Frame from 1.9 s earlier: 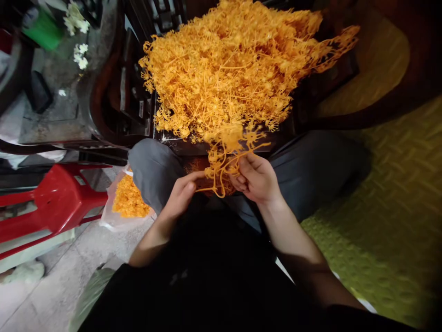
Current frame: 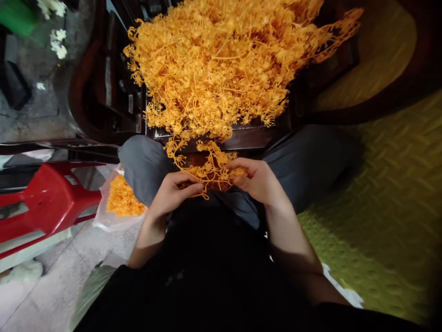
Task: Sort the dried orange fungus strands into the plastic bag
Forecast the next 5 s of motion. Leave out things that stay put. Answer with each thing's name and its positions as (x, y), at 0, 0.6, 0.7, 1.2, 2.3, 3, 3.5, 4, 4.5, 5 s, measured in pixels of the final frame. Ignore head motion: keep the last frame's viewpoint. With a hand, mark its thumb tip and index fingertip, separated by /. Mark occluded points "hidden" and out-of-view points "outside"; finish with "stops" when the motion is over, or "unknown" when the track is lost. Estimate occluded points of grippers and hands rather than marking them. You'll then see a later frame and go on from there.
branched orange sprig: (206, 166) (179, 158) (178, 158) (180, 159) (194, 173) (205, 164) (201, 173) (180, 186) (183, 199) (197, 185)
handful of orange florets: (238, 172) (253, 177) (243, 182) hidden (248, 172) hidden hidden (266, 141) (250, 143) (221, 164)
left hand: (205, 186)/(203, 188) (183, 160)/(185, 164) (177, 157)/(182, 160) (179, 162)/(188, 165) (207, 196)/(217, 192) (189, 192)/(192, 167) (200, 166)/(199, 157) (183, 166)/(183, 179) (197, 178)/(194, 185) (189, 160)/(189, 158)
right hand: (221, 174)/(220, 173) (241, 166)/(236, 164) (232, 173)/(222, 164) (189, 176)/(191, 177) (236, 171)/(237, 181) (203, 150)/(216, 165) (206, 151)/(208, 159) (243, 131)/(238, 134) (228, 137)/(230, 146) (208, 159)/(208, 157)

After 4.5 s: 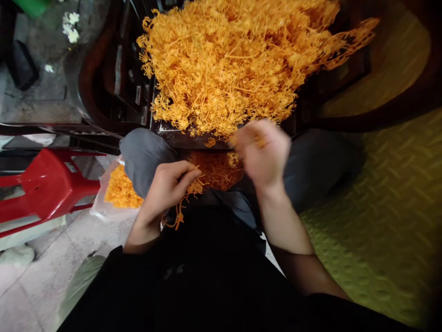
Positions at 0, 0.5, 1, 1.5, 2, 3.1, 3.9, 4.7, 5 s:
branched orange sprig: (186, 192) (202, 179) (184, 179) (203, 162) (196, 164) (171, 163) (177, 159) (188, 188) (192, 175)
handful of orange florets: (260, 141) (227, 161) (261, 149) hidden hidden (250, 157) (239, 172) (218, 166) (222, 172)
left hand: (202, 172)/(198, 180) (196, 153)/(196, 152) (175, 147)/(174, 149) (201, 152)/(197, 140) (182, 142)/(180, 136) (160, 136)/(163, 146) (144, 144)/(155, 153) (165, 209)/(172, 205) (180, 172)/(186, 158)
right hand: (238, 133)/(239, 143) (215, 154)/(214, 153) (232, 144)/(228, 148) (206, 156)/(205, 151) unknown

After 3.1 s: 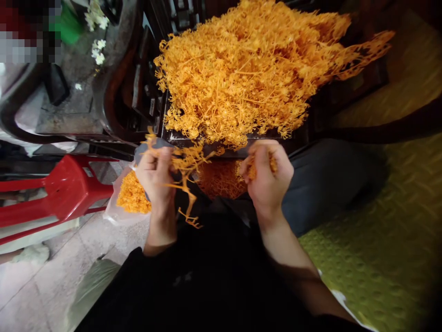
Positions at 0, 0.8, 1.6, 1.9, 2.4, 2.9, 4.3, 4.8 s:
branched orange sprig: (183, 171) (189, 167) (199, 195) (203, 182) (221, 170) (217, 168) (224, 177) (213, 182)
handful of orange florets: (262, 166) (250, 180) (228, 174) (233, 180) (246, 162) (249, 165) (252, 167) (266, 160)
left hand: (173, 145)/(176, 154) (159, 153)/(168, 161) (176, 215)/(184, 212) (192, 180)/(198, 166) (224, 172)/(219, 157) (222, 164)/(219, 157) (231, 171)/(226, 178) (226, 176)/(222, 180)
right hand: (252, 150)/(241, 157) (247, 165)/(238, 162) (209, 176)/(211, 184) (212, 184)/(217, 186) (231, 154)/(229, 162) (254, 151)/(250, 154) (232, 159)/(229, 159) (258, 147)/(254, 145)

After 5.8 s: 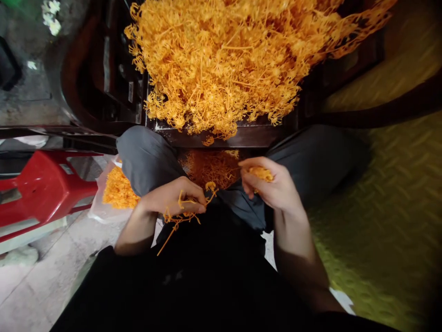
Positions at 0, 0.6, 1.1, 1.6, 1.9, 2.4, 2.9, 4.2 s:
branched orange sprig: (186, 210) (185, 230) (175, 224) (171, 220) (172, 218) (183, 215) (187, 170) (223, 166)
handful of orange florets: (261, 173) (262, 175) hidden hidden hidden hidden (249, 179) (248, 163)
left hand: (208, 213)/(204, 217) (199, 222)/(195, 230) (184, 220)/(177, 226) (177, 216)/(174, 223) (183, 217)/(180, 222) (201, 212)/(200, 215) (197, 161)/(199, 147) (225, 172)/(220, 123)
right hand: (243, 175)/(242, 165) (247, 168)/(241, 164) (215, 165)/(227, 173) (222, 166)/(228, 165) (217, 178)/(221, 178) (212, 184)/(218, 185) (231, 171)/(229, 178) (221, 166)/(225, 162)

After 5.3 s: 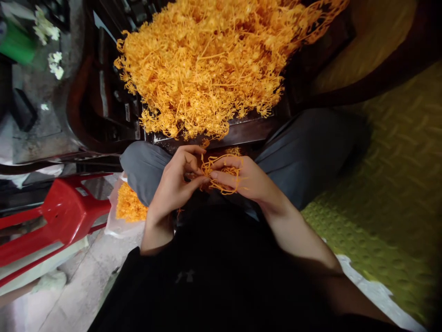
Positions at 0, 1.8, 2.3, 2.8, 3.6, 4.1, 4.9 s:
branched orange sprig: (220, 173) (239, 169) hidden hidden hidden hidden hidden
handful of orange florets: hidden (294, 143) (219, 165) hidden hidden hidden hidden
left hand: (209, 176)/(197, 172) (235, 177)/(238, 180) (234, 176)/(220, 137) unknown
right hand: (208, 174)/(207, 174) (302, 123)/(301, 136) (236, 140)/(233, 146) (122, 191)/(108, 204) (204, 155)/(185, 145) (216, 93)/(213, 90) unknown

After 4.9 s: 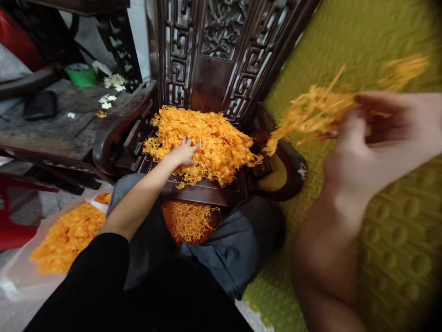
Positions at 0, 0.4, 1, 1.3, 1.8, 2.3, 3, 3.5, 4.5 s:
bushy orange sprig: hidden (216, 172) (197, 161) (194, 160) (196, 165) (200, 171) (192, 170) (184, 166) (193, 172)
left hand: (192, 162)/(198, 146) (212, 156)/(217, 144) (199, 145)/(193, 159) (194, 143)/(181, 155) (204, 146)/(198, 158) (210, 149)/(203, 163) (209, 151)/(196, 165) (192, 131)/(184, 146) (209, 150)/(203, 157)

